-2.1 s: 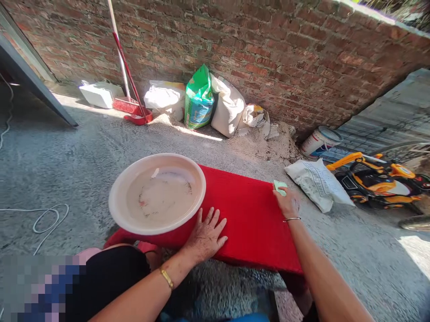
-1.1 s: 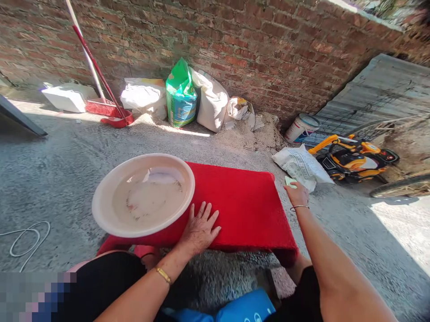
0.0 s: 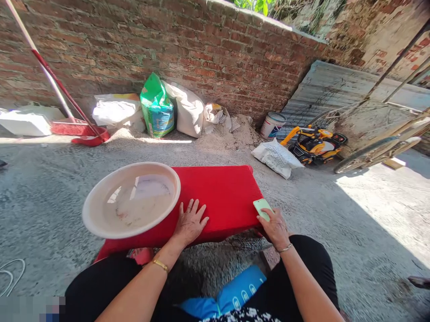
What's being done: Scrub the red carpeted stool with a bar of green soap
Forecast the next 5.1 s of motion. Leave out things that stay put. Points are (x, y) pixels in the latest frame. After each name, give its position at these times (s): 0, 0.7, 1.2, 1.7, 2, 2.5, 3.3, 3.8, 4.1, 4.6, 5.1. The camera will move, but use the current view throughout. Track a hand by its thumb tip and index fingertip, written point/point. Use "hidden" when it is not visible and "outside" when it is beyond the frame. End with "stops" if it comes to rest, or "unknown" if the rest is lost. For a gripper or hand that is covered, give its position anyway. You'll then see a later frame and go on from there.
pale green soap-like scrubbing bar: (263, 209) (278, 224) (257, 225) (274, 222) (285, 228) (285, 228) (251, 216) (264, 206) (260, 203) (259, 196) (262, 195)
right hand: (258, 217)/(260, 211) (269, 229)/(275, 223) (254, 234)/(259, 221) (264, 227)/(278, 219) (274, 225)/(292, 223) (277, 222)/(289, 219) (250, 225)/(251, 217) (265, 211)/(267, 207) (262, 206)/(263, 202) (259, 201)/(261, 198) (259, 199)/(261, 196)

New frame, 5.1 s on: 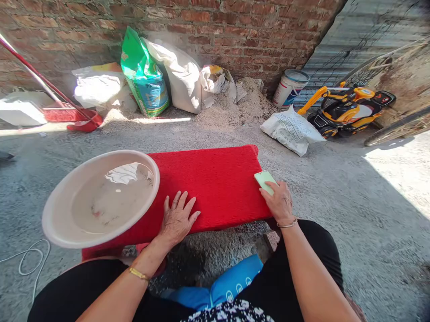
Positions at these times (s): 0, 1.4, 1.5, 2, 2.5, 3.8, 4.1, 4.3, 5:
pale green soap-like scrubbing bar: (266, 182) (174, 203) (192, 196) (183, 219) (200, 222) (172, 199) (167, 199) (170, 198) (177, 196)
left hand: (196, 211)/(195, 199) (192, 267)/(187, 266) (193, 269)/(189, 267) (197, 281)/(193, 281) (183, 276)/(185, 269) (69, 229)/(73, 208) (69, 226)/(73, 207) (70, 225)/(76, 207) (74, 223)/(77, 204)
right hand: (261, 188)/(264, 184) (172, 214)/(178, 203) (189, 209)/(195, 198) (181, 232)/(187, 221) (195, 235)/(204, 224) (163, 207)/(174, 199) (159, 199)/(167, 194) (169, 198)/(172, 193) (175, 199)/(177, 193)

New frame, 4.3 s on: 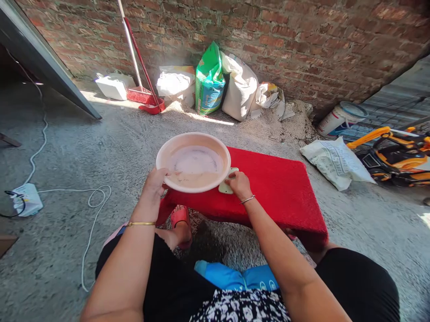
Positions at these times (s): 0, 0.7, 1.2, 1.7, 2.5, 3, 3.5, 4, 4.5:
pale green soap-like scrubbing bar: (228, 182) (234, 183) (263, 188) (264, 187) (308, 213) (243, 211) (326, 230) (308, 219) (307, 220)
left hand: (172, 174)/(173, 163) (171, 174)/(171, 162) (179, 181)/(175, 163) (182, 183)/(175, 169) (172, 172)/(157, 163) (206, 193)/(211, 187) (242, 213)/(252, 204) (234, 214)/(239, 196) (234, 213)/(239, 195)
right hand: (227, 182)/(230, 179) (233, 184)/(234, 180) (263, 188)/(263, 184) (264, 188)/(265, 185) (311, 213)/(311, 210) (247, 211)/(246, 206) (328, 228)/(330, 226) (312, 220)/(309, 218) (312, 220)/(308, 217)

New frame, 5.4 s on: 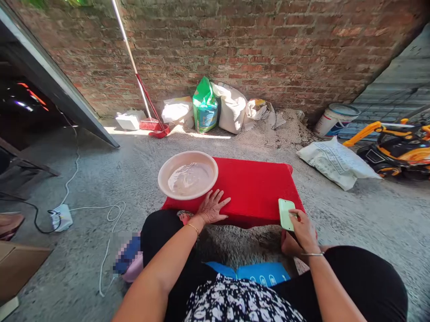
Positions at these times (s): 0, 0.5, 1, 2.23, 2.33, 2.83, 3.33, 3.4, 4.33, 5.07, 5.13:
pale green soap-like scrubbing bar: (287, 215) (287, 215) hidden (286, 211) (285, 211) (286, 210) (230, 186) (230, 185) (324, 223) (306, 219) (289, 212)

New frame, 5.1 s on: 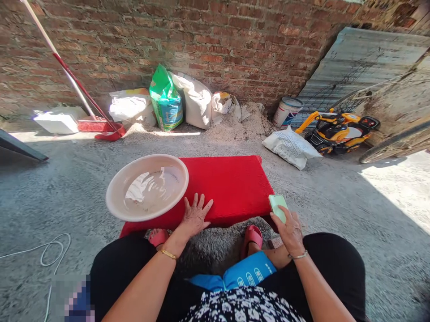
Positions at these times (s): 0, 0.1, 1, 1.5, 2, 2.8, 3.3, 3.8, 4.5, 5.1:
pale green soap-like scrubbing bar: (279, 207) (263, 204) (246, 196) (258, 187) (272, 186) (272, 178) (261, 174) (205, 181) (222, 173) (258, 167)
left hand: (209, 222)/(212, 201) (210, 222)/(211, 201) (207, 222)/(210, 201) (207, 222)/(211, 202) (208, 222)/(211, 202) (208, 223)/(211, 202) (212, 227)/(213, 202) (218, 225)/(224, 204) stops
right hand: (274, 213)/(278, 206) (260, 212)/(263, 204) (248, 204)/(248, 195) (257, 196)/(258, 189) (269, 191)/(271, 187) (267, 184)/(271, 180) (259, 181)/(263, 177) (206, 189)/(208, 182) (220, 181)/(223, 175) (255, 172)/(260, 169)

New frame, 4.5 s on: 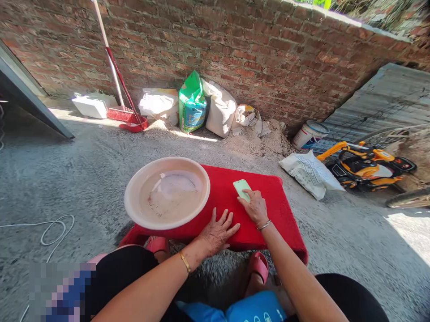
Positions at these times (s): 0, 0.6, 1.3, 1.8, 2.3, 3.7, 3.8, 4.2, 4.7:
pale green soap-like scrubbing bar: (243, 190) (282, 191) (272, 184) (224, 168) (244, 166) (295, 190) (270, 177) (214, 163) hidden
right hand: (240, 198)/(243, 191) (278, 195)/(284, 193) (267, 189)/(272, 187) (221, 172)/(225, 169) (243, 169)/(245, 169) (290, 191)/(294, 192) (266, 180)/(270, 179) (213, 167)/(216, 165) unknown

